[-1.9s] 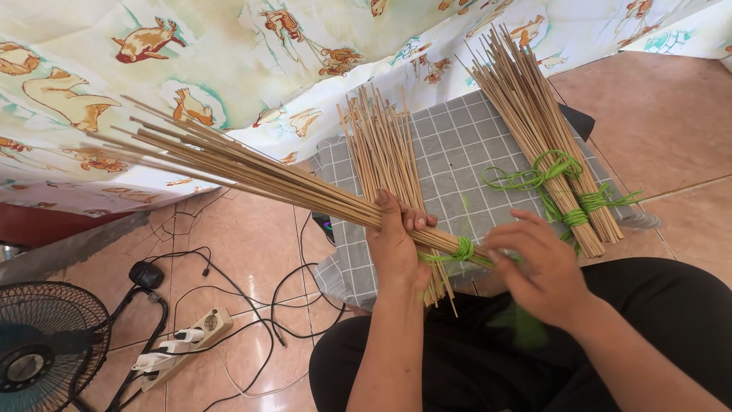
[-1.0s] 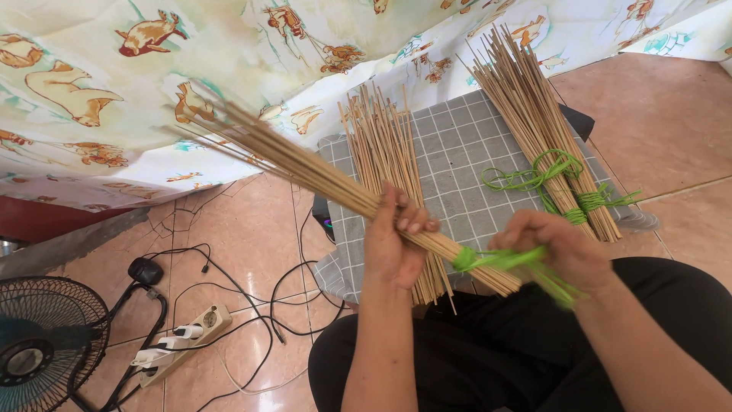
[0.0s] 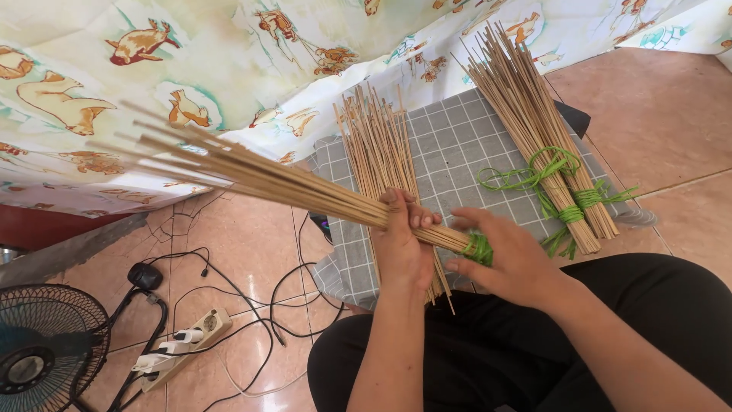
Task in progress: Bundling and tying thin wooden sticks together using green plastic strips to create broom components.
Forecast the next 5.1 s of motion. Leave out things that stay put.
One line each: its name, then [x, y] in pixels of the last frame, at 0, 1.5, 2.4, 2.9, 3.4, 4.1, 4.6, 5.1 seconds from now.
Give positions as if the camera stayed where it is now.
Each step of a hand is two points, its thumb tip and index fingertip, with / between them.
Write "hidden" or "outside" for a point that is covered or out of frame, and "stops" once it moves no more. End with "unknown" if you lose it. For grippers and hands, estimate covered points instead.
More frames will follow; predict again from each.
bundle of thin wooden sticks: [320, 197] [433, 192] [415, 191] hidden hidden hidden hidden hidden
bundle of thin wooden sticks: [554, 132] [554, 132] [554, 132] [554, 132] [554, 132] [553, 131] [562, 145] [365, 177]
green plastic strip: [479, 248] [503, 175] stops
green plastic strip: [589, 198] [589, 198] [589, 198] [589, 198] [589, 198] [609, 217] [623, 231] [503, 243]
pile of loose wooden sticks: [384, 169] [384, 169] [398, 188] [402, 187] [411, 187] [409, 189] [411, 181] [411, 181]
left hand: [384, 190]/[406, 202] [430, 206]/[412, 188] [434, 215]/[417, 186] [428, 215]/[399, 193] [414, 216]/[399, 190] [455, 219]/[411, 189] [481, 209]/[452, 182] [452, 203]/[433, 186]
right hand: [450, 270]/[455, 212] [448, 251]/[447, 210] [454, 228]/[449, 201] [440, 233]/[442, 210] [486, 218]/[480, 201] [585, 192]/[594, 185] [616, 232]/[604, 217] [485, 258]/[484, 223]

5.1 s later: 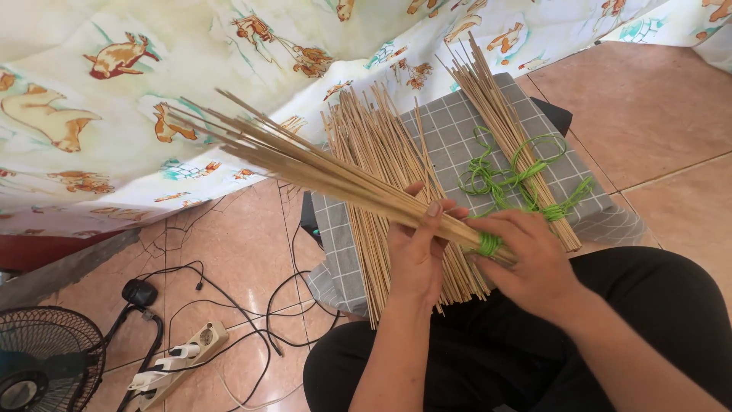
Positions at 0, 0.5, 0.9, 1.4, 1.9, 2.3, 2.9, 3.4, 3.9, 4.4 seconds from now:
bundle of thin wooden sticks: [349, 183] [313, 184] [299, 179] [287, 195] [327, 184] [309, 192] [312, 206] [319, 203] [307, 229] [347, 222]
green plastic strip: [488, 244] [440, 273] [440, 270] [436, 263] [449, 266] [442, 266] [466, 255] [465, 261] [477, 262] [502, 181]
left hand: [436, 206]/[419, 189] [391, 204]/[391, 187] [400, 205]/[397, 190] [380, 201]/[377, 192] [400, 197]/[405, 186] [377, 200]/[380, 186] [392, 203]/[408, 204] [392, 199]/[406, 207] [334, 208]/[357, 215] [371, 204]/[391, 214]
right hand: [473, 259]/[470, 224] [490, 264]/[463, 231] [459, 267]/[455, 267] [463, 279]/[463, 273] [471, 241]/[465, 242] [562, 179]/[503, 208] [448, 278]/[449, 246] [443, 271]/[443, 240] [456, 269]/[457, 244] [486, 184]/[528, 136]

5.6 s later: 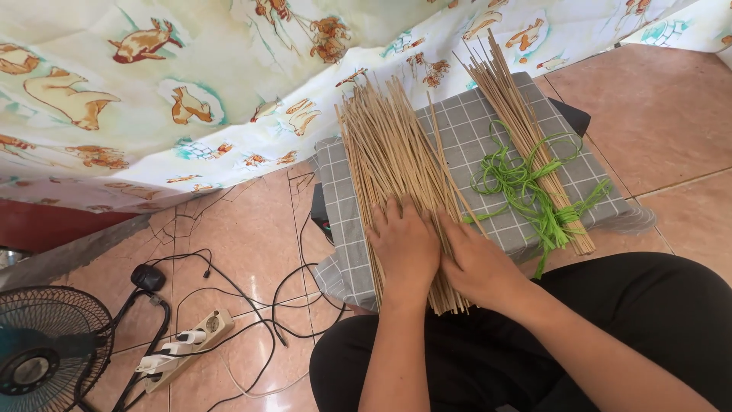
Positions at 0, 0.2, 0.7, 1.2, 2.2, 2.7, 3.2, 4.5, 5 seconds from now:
bundle of thin wooden sticks: [530, 144] [530, 144] [530, 144] [530, 144] [529, 143] [542, 123] [539, 141] [517, 153] [468, 168]
green plastic strip: [568, 214] [568, 214] [568, 214] [568, 214] [581, 203] [586, 199] hidden [566, 254] [561, 285]
left hand: [427, 215]/[407, 199] [420, 218]/[401, 197] [430, 218]/[408, 193] [434, 213]/[411, 187] [461, 223]/[423, 188] [455, 225]/[424, 191] [455, 225]/[424, 189] unknown
right hand: [445, 253]/[440, 209] [447, 256]/[443, 223] [456, 241]/[452, 218] [460, 243]/[454, 221] [550, 207]/[567, 170] [569, 197]/[583, 147] [575, 203]/[594, 149] [566, 228]/[566, 198] [535, 262]/[514, 218]

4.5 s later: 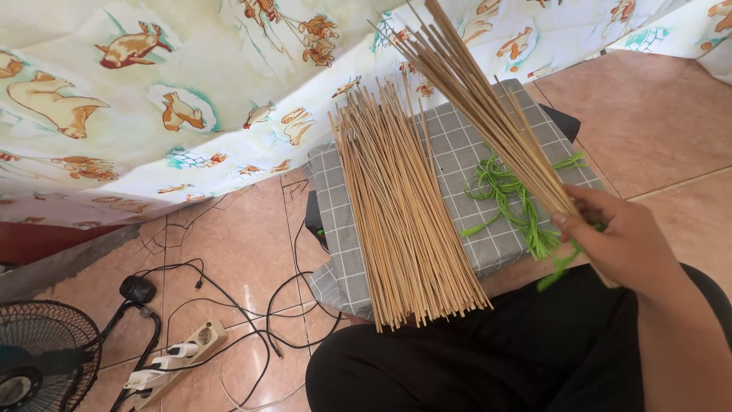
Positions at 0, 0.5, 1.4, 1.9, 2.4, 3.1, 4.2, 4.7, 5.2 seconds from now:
bundle of thin wooden sticks: [515, 149] [465, 164] [441, 198] [322, 176] [323, 188] [322, 191] [350, 193] [355, 201] [309, 206]
green plastic strip: [568, 254] [562, 286] [543, 291] [451, 265] [445, 268] [442, 268] [439, 274] [449, 266] [449, 253]
right hand: [564, 225]/[563, 194] [532, 259]/[511, 214] [517, 244]/[488, 277] [473, 270]/[464, 245] [462, 262]/[461, 263] [459, 266]/[452, 263] [465, 283]/[452, 268] [527, 236]/[519, 268] [554, 197]/[503, 223]

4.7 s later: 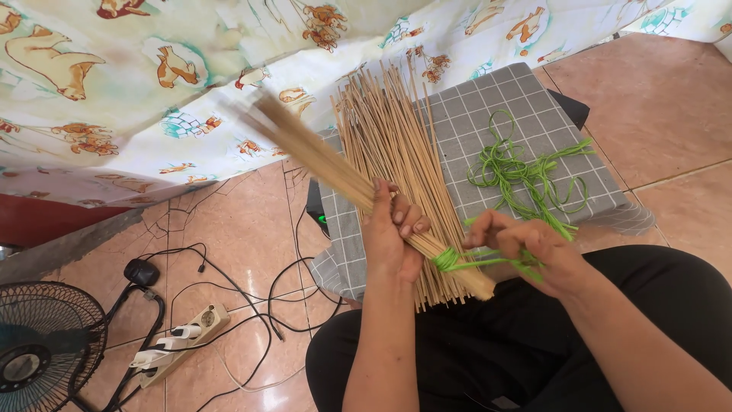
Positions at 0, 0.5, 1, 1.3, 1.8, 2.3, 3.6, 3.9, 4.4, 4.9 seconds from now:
bundle of thin wooden sticks: [360, 195] [314, 198] [315, 195] [321, 190] [318, 215] [407, 179] [430, 179] hidden hidden hidden
green plastic strip: [452, 261] [452, 249] [473, 242] [475, 250] [535, 168] stops
left hand: [374, 180]/[392, 191] [349, 187]/[363, 189] [377, 186]/[395, 191] [381, 187]/[399, 193] [355, 198]/[371, 204] [456, 192]/[483, 222] [459, 218]/[440, 195] [464, 222]/[440, 196] [370, 221]/[346, 205] [387, 223]/[357, 212]
right hand: [532, 231]/[522, 264] [559, 194]/[507, 219] [455, 270]/[456, 224] [456, 260]/[450, 242] [513, 179]/[523, 145] [458, 279]/[459, 209] [473, 238]/[468, 216] stops

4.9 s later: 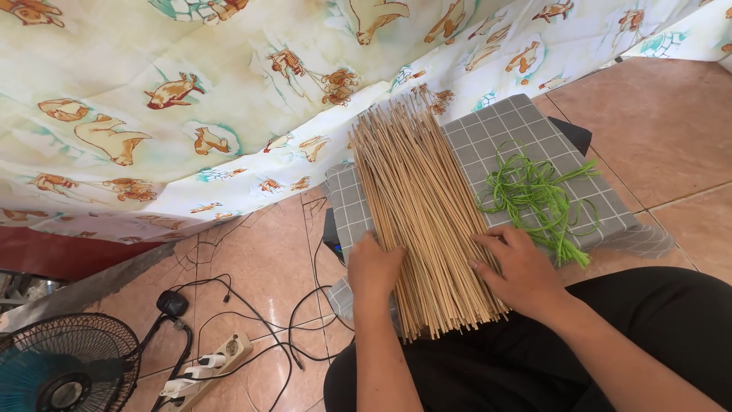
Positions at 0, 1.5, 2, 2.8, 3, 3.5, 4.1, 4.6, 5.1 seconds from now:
handful of thin wooden sticks: hidden hidden [381, 219] [378, 221] [372, 220] [373, 216] [336, 180] [342, 168] [346, 165]
left hand: [398, 249]/[370, 238] [399, 233]/[364, 221] [402, 231]/[394, 239] [395, 232]/[396, 247] [389, 234]/[392, 239] [395, 233]/[395, 236] [378, 229]/[382, 225] [377, 213]/[380, 234] [382, 212]/[387, 237]
right hand: [477, 261]/[473, 239] [478, 262]/[472, 239] [476, 262]/[474, 239] [476, 261]/[474, 238] [476, 262]/[473, 238] [477, 261]/[473, 239] [473, 263]/[470, 240] [478, 258]/[474, 234] [461, 271]/[458, 240]

